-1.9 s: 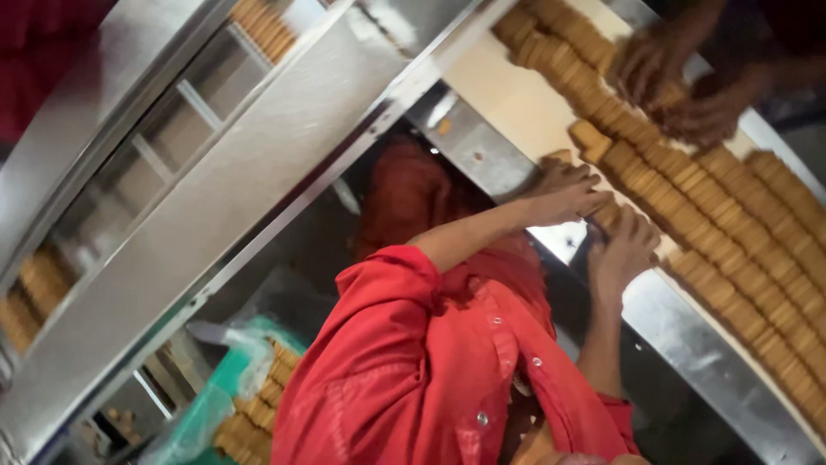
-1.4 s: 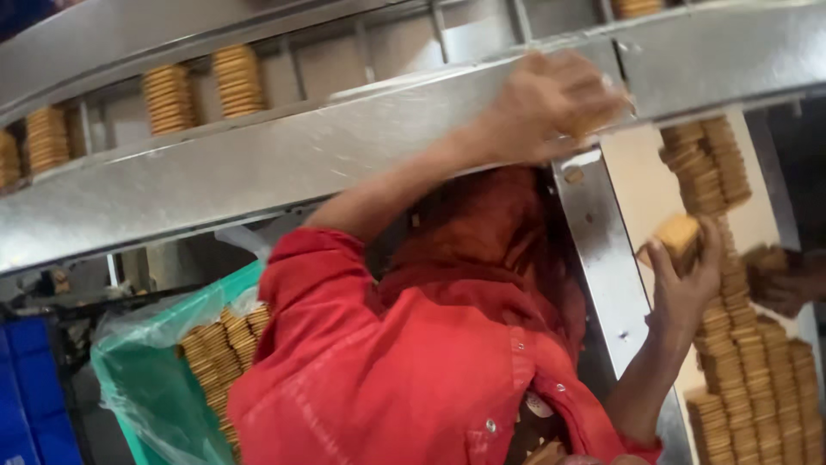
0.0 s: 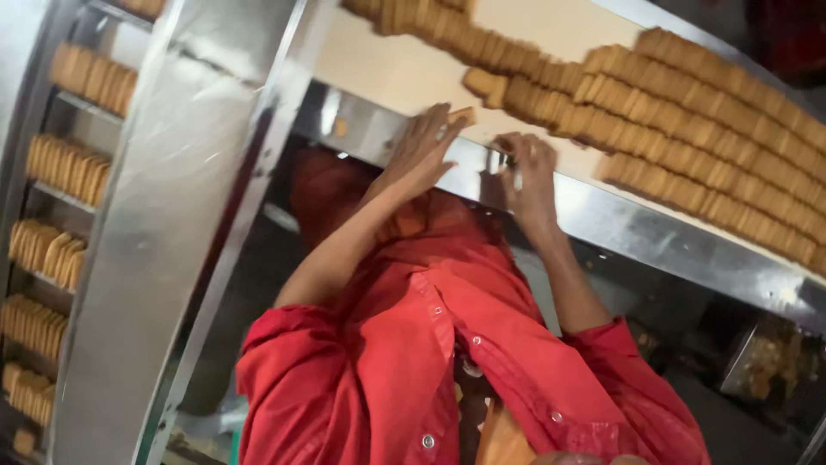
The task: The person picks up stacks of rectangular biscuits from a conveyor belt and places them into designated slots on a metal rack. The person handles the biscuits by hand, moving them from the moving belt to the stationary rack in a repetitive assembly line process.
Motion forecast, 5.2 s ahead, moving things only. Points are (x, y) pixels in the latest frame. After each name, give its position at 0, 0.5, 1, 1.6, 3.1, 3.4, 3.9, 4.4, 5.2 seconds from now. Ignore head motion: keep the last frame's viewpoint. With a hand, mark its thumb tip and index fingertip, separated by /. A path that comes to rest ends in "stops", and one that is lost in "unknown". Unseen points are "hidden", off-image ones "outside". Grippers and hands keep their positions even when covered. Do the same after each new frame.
stack of rectangular biscuits: (529, 99) (529, 99) (513, 138) (473, 123) outside outside hidden hidden hidden
stack of rectangular biscuits: (587, 124) (587, 124) (552, 147) (531, 129) hidden hidden hidden hidden hidden
stack of rectangular biscuits: hidden hidden hidden hidden hidden hidden (627, 208) (627, 208) (561, 220)
stack of rectangular biscuits: hidden hidden hidden hidden hidden hidden (681, 227) (681, 227) (607, 240)
left hand: (457, 163)/(466, 114) (507, 148)/(511, 108) (520, 160)/(533, 121) (519, 111)/(529, 74) (52, 295)/(10, 280) (217, 272)/(201, 254) (476, 170)/(497, 142) (566, 191)/(579, 169) (559, 232)/(578, 205)
right hand: (501, 170)/(514, 140) (585, 166)/(609, 130) (548, 174)/(555, 130) (527, 144)/(530, 111) (192, 130)/(180, 100) (333, 256)/(311, 219) (530, 201)/(526, 177) (627, 215)/(671, 201) (625, 269)/(648, 240)

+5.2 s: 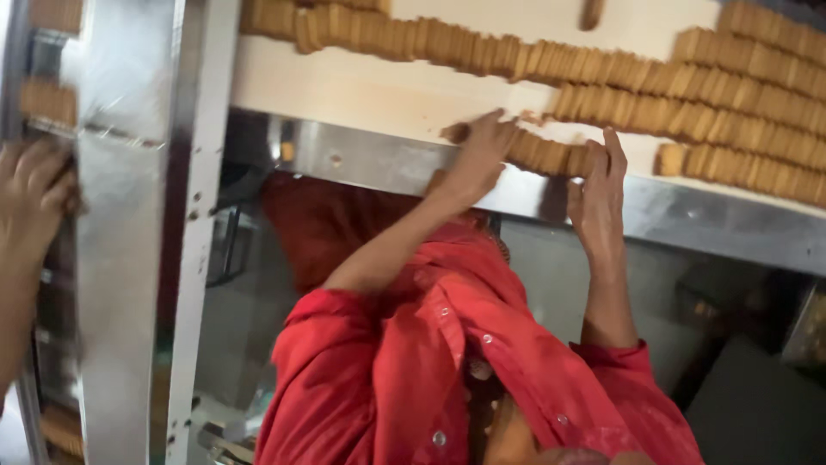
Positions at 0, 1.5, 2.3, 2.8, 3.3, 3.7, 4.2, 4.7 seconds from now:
stack of rectangular biscuits: (516, 145) outside outside hidden hidden hidden hidden hidden
stack of rectangular biscuits: (568, 160) outside hidden hidden hidden hidden hidden hidden
stack of rectangular biscuits: hidden hidden (594, 83) (594, 83) (594, 83) (466, 163) (397, 153) (46, 242)
stack of rectangular biscuits: hidden hidden (660, 94) (660, 94) (660, 94) (528, 170) (464, 148) (414, 73)
left hand: (505, 154)/(516, 120) outside (43, 285)/(32, 272) (219, 212)/(210, 196) (567, 150)/(583, 95) (439, 181)/(443, 136) (445, 162)/(438, 117) (153, 190)/(74, 165)
right hand: (573, 183)/(590, 145) outside (454, 173)/(443, 146) (639, 127)/(694, 93) (670, 163)/(699, 142) (532, 190)/(553, 158) (472, 160)/(488, 124) (402, 88)/(420, 33)

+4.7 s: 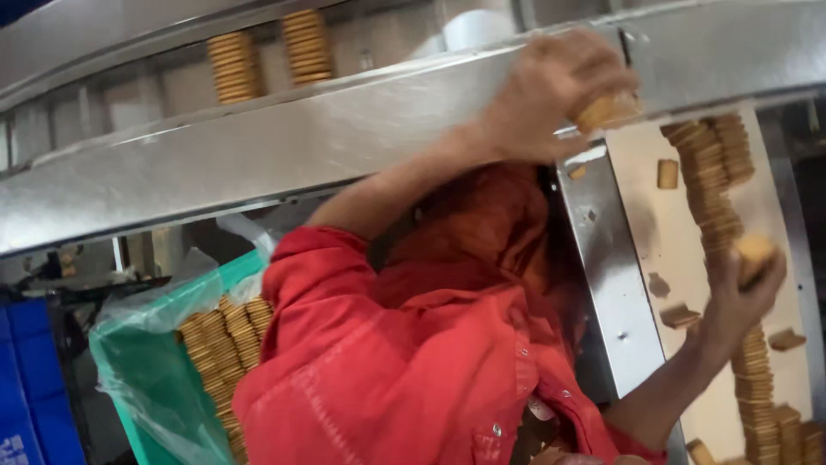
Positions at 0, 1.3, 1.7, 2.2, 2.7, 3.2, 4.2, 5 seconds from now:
stack of rectangular biscuits: hidden hidden (747, 458) (728, 437) (629, 332) (454, 146) hidden hidden
left hand: (601, 134)/(632, 86) (549, 97)/(578, 75) (530, 45)/(553, 25) (509, 43)/(528, 27) (557, 140)/(565, 133) (517, 271)/(523, 268) (544, 229)/(567, 219) (631, 338)/(666, 322)
right hand: (728, 253)/(770, 243) (697, 401)/(741, 435) (740, 428)/outside (706, 418)/(752, 444) (713, 372)/(762, 385) (470, 171)/(488, 109) (592, 277)/(617, 250) (669, 349)/(677, 345)

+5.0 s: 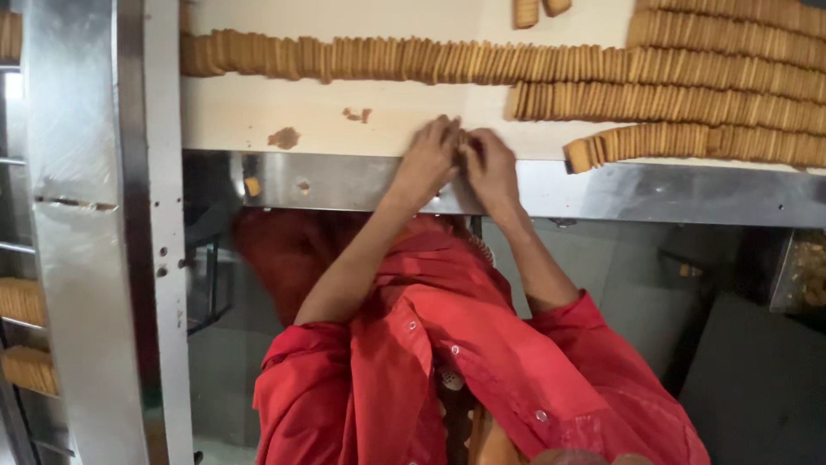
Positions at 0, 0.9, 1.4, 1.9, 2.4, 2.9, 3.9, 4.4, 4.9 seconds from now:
stack of rectangular biscuits: (536, 101) (416, 143) (246, 137) (39, 292) (23, 275) (64, 274) stops
stack of rectangular biscuits: (591, 101) (462, 150) (341, 129) outside outside outside hidden hidden hidden
left hand: (453, 163)/(450, 124) (426, 166)/(418, 118) (314, 123)/(288, 84) (42, 322)/outside (27, 309)/(6, 296) (88, 303)/(62, 283) (88, 287)/(76, 279) (96, 286)/(82, 278) (112, 282)/(105, 274)
right hand: (468, 145)/(470, 134) (468, 166)/(483, 115) (363, 110)/(360, 66) (73, 72)/outside (34, 93)/outside (189, 210)/(149, 165) (401, 161)/(404, 118) stops

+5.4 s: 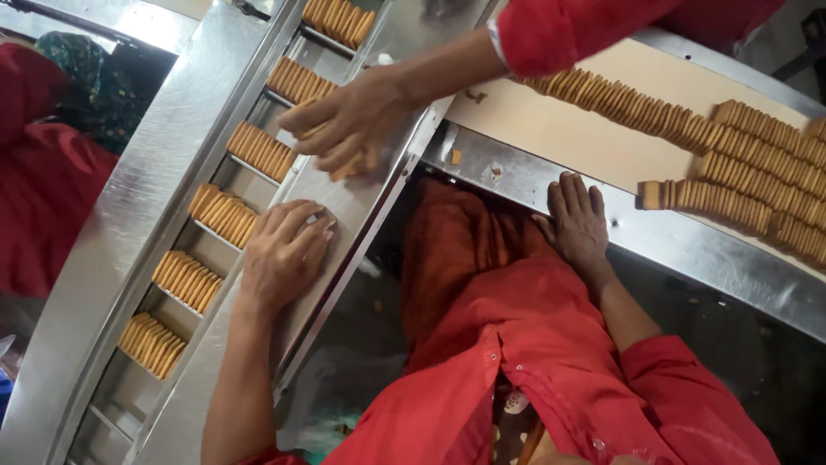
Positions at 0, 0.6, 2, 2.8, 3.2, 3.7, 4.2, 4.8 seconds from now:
stack of rectangular biscuits: (693, 196) (693, 196) (693, 196) (693, 196) (693, 196) (693, 196) (542, 203) (517, 192)
stack of rectangular biscuits: (743, 212) (743, 212) (743, 212) (743, 212) (743, 212) (743, 212) (591, 215) (564, 200)
left hand: (326, 234)/(327, 223) (336, 238)/(337, 225) (371, 249)/(369, 232) (362, 256)/(356, 210) (469, 256)/(484, 207) (520, 220)/(529, 182) (537, 222)/(542, 186) (545, 204)/(553, 170)
right hand: (535, 217)/(555, 183) (537, 214)/(560, 181) (449, 401)/(448, 355) (472, 397)/(478, 356) (456, 335)/(443, 285) (612, 235)/(625, 212) (615, 234)/(617, 209) (544, 207)/(571, 175)

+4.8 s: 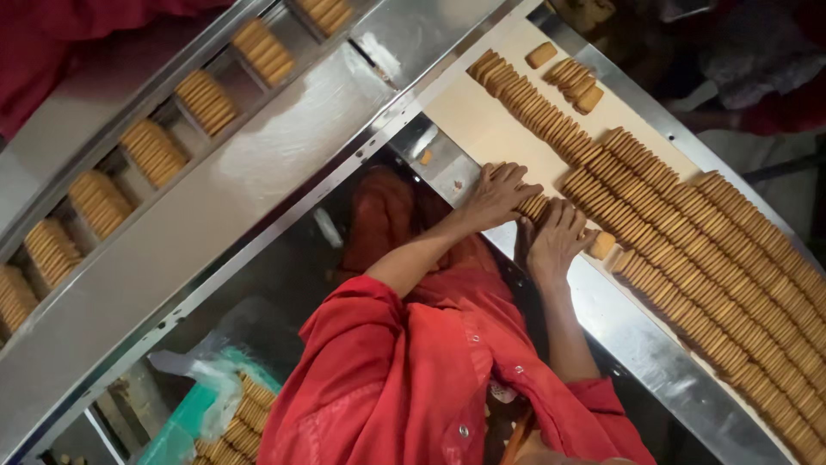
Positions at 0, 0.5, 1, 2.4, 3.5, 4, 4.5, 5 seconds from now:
stack of rectangular biscuits: (508, 189) (427, 218) (112, 145) outside hidden hidden hidden hidden
stack of rectangular biscuits: (547, 212) (561, 235) (266, 156) (25, 308) hidden hidden hidden hidden
stack of rectangular biscuits: hidden hidden hidden hidden (576, 184) (535, 182) (474, 210) (478, 152)
stack of rectangular biscuits: hidden hidden hidden hidden (612, 222) (597, 224) (530, 233) (509, 218)
left hand: (523, 218)/(540, 187) (521, 194)/(540, 173) (271, 120)/(241, 64) (137, 189)/(76, 155) (402, 301)/(421, 263) (523, 204)/(545, 165) (469, 232)/(483, 190) (520, 193)/(540, 156)
right hand: (521, 220)/(555, 197) (590, 208)/(601, 194) (364, 146)/(360, 90) (261, 247)/(237, 197) (398, 265)/(396, 229) (574, 237)/(597, 226) (494, 235)/(506, 196) (502, 202)/(528, 158)

